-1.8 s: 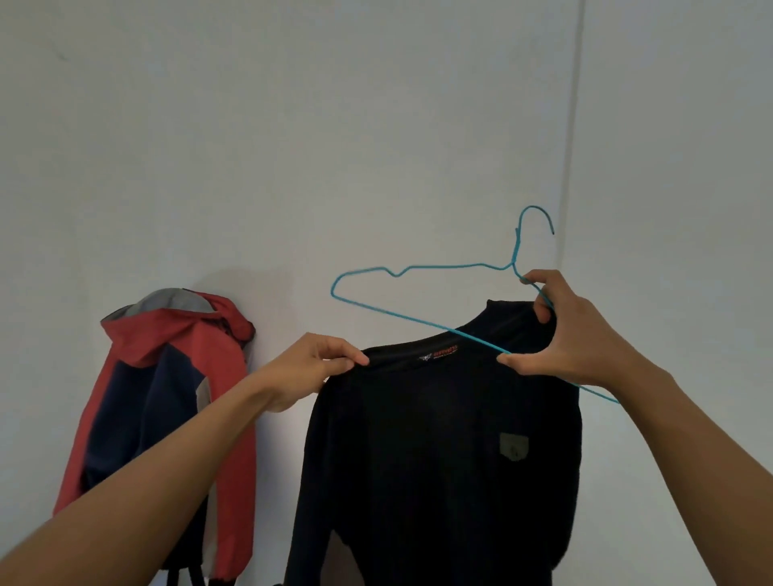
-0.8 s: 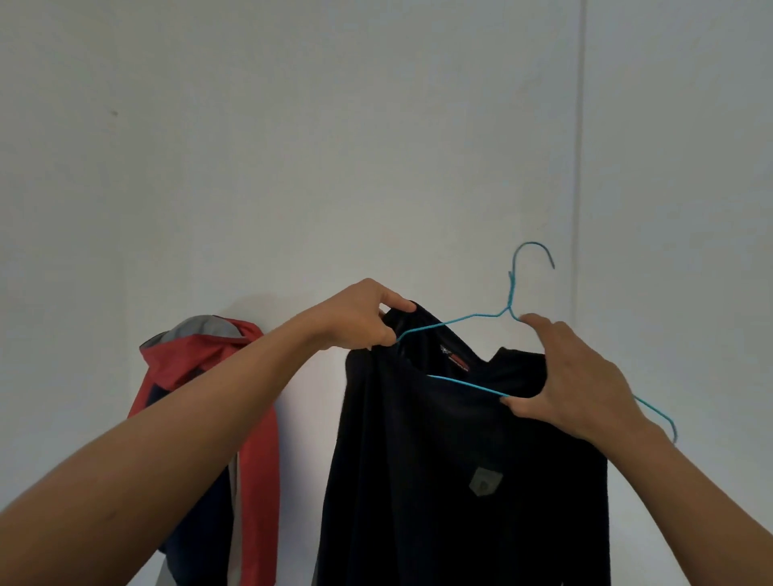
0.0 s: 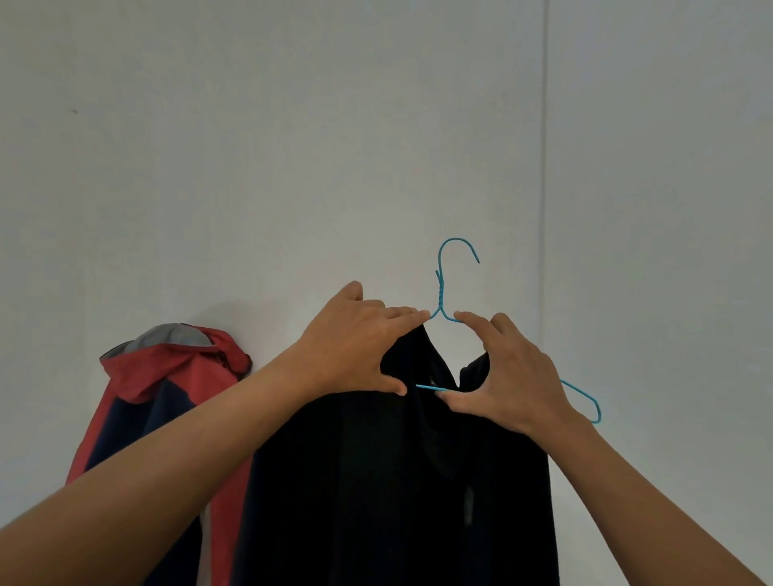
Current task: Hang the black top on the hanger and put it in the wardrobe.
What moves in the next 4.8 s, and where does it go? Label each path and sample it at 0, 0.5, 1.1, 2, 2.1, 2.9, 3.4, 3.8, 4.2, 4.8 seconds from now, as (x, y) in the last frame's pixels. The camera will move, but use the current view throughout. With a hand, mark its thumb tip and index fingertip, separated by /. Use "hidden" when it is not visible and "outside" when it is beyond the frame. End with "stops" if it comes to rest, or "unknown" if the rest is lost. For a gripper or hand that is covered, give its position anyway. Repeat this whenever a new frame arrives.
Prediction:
black long-sleeved top: (405, 477) (352, 469) (289, 458) (318, 472) (316, 477) (317, 474) (331, 476) (370, 463) (387, 473) (406, 470)
turquoise wire hanger: (440, 332) (404, 302) (358, 275) (314, 308) (311, 312) (321, 320) (333, 314) (386, 302) (388, 302) (412, 277)
left hand: (412, 385)/(430, 302) (380, 350)/(390, 272) (339, 335)/(344, 252) (300, 371)/(300, 288) (318, 367)/(300, 291) (322, 304)/(306, 306) (334, 299)/(328, 304) (317, 299)/(310, 305) (343, 323)/(335, 316) (352, 364)/(343, 293)
right hand: (435, 396)/(453, 313) (441, 374)/(468, 317) (400, 392)/(387, 415) (458, 343)/(451, 351) (456, 341)/(452, 349) (447, 367)/(441, 353) (367, 365)/(372, 310) (421, 309)/(417, 312) (424, 305)/(421, 302) (446, 280)/(445, 278)

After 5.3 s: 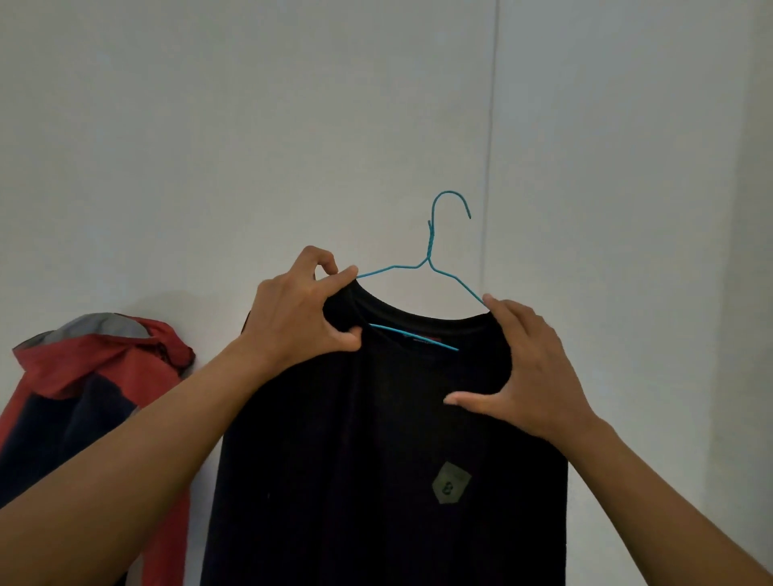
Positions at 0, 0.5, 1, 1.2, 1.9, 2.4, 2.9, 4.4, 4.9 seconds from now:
black long-sleeved top: (393, 453) (637, 520) outside outside outside outside outside outside outside
turquoise wire hanger: (428, 271) outside outside outside outside outside outside outside outside
left hand: (358, 336)/(353, 281) (644, 395)/(591, 277) outside outside outside outside outside outside outside
right hand: (449, 392)/(484, 298) outside outside outside outside outside outside outside outside

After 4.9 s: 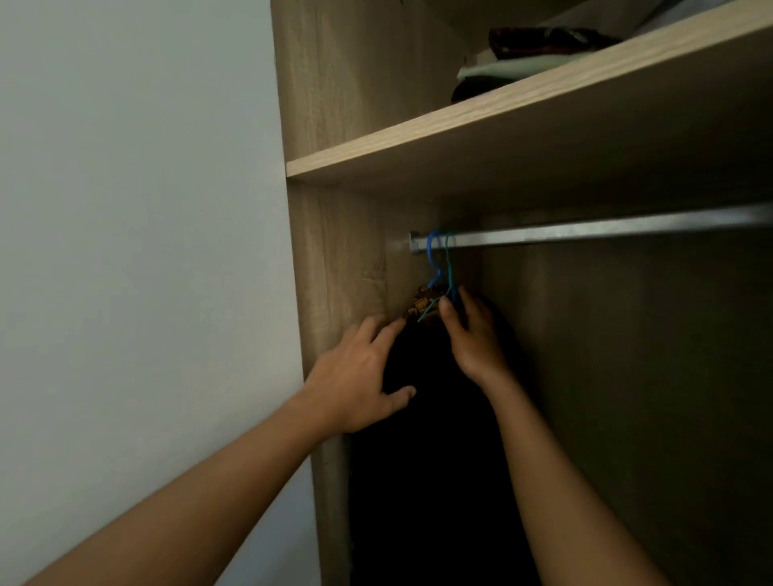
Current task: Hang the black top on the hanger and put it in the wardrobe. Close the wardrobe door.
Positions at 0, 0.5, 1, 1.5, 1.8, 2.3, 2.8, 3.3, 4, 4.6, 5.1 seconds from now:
black long-sleeved top: (437, 465) (452, 510) (452, 510) (452, 510) (452, 510) hidden hidden hidden hidden hidden hidden
turquoise wire hanger: (449, 294) (394, 330) (394, 330) (394, 330) hidden hidden hidden hidden hidden hidden hidden
white wardrobe door: (145, 290) (145, 290) (168, 356) (219, 422) (372, 398) (450, 366) (426, 443) outside stops
left hand: (418, 384)/(405, 308) (136, 570)/(134, 392) unknown
right hand: (442, 299)/(460, 287) (221, 396)/(274, 346) unknown

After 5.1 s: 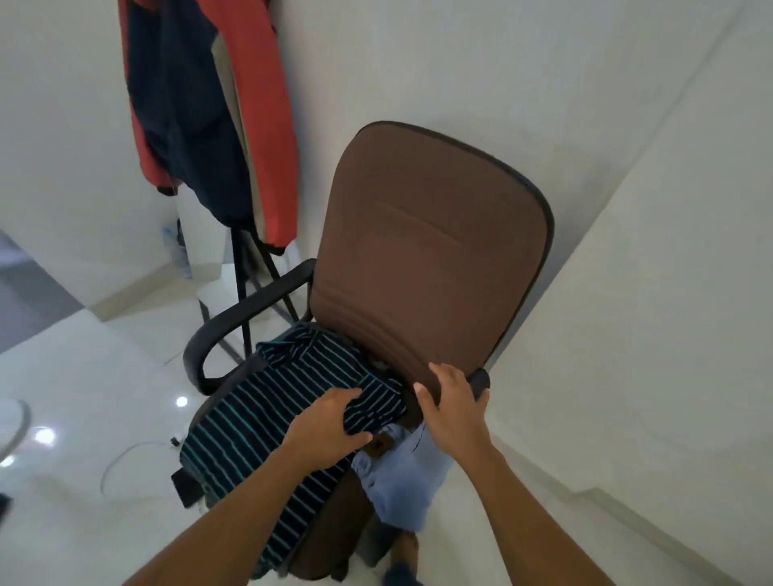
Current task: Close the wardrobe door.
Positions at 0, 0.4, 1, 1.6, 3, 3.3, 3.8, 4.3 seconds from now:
left hand: (375, 433)/(359, 384) (387, 400)/(368, 370) (416, 396)/(409, 350) outside unknown
right hand: (420, 379)/(431, 361) (421, 350)/(425, 339) (452, 365)/(465, 349) outside unknown

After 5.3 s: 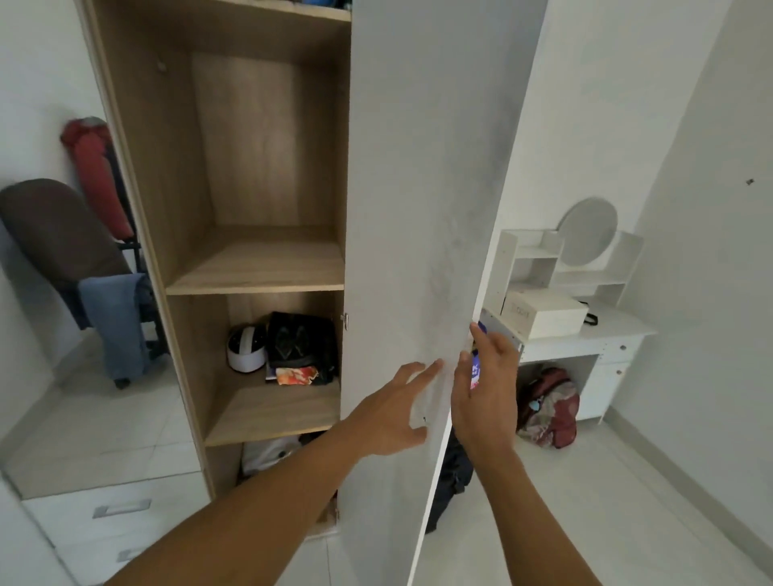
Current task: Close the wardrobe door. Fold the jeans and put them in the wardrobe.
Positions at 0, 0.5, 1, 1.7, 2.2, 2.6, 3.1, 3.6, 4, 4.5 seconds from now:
white wardrobe door: (420, 272) (385, 352) hidden hidden hidden hidden hidden hidden hidden hidden
left hand: (432, 428)/(438, 356) outside/(102, 551) unknown
right hand: (466, 353)/(474, 324) (186, 556)/(197, 525) unknown

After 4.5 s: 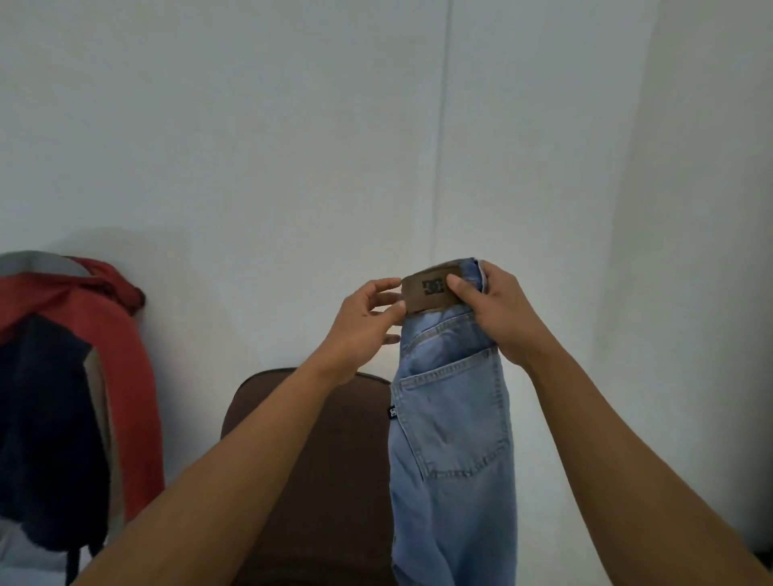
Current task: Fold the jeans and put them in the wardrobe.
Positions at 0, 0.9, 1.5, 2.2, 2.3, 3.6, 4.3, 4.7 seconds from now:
light blue jeans: (453, 447) (407, 385) (425, 364) (408, 333) (401, 326) (426, 313) (476, 306) (467, 274)
left hand: (406, 302)/(403, 284) (392, 172)/(399, 194) (321, 140)/(327, 160) (281, 153)/(294, 165) (274, 144)/(277, 139) (313, 43)/(402, 103) (424, 206)/(409, 129) (434, 133)/(445, 45)
right hand: (450, 276)/(444, 271) (458, 220)/(468, 219) (556, 244)/(564, 214) (557, 191)/(576, 147) (569, 170)/(593, 142) (424, 104)/(426, 113) (539, 91)/(554, 34) (593, 61)/(620, 10)

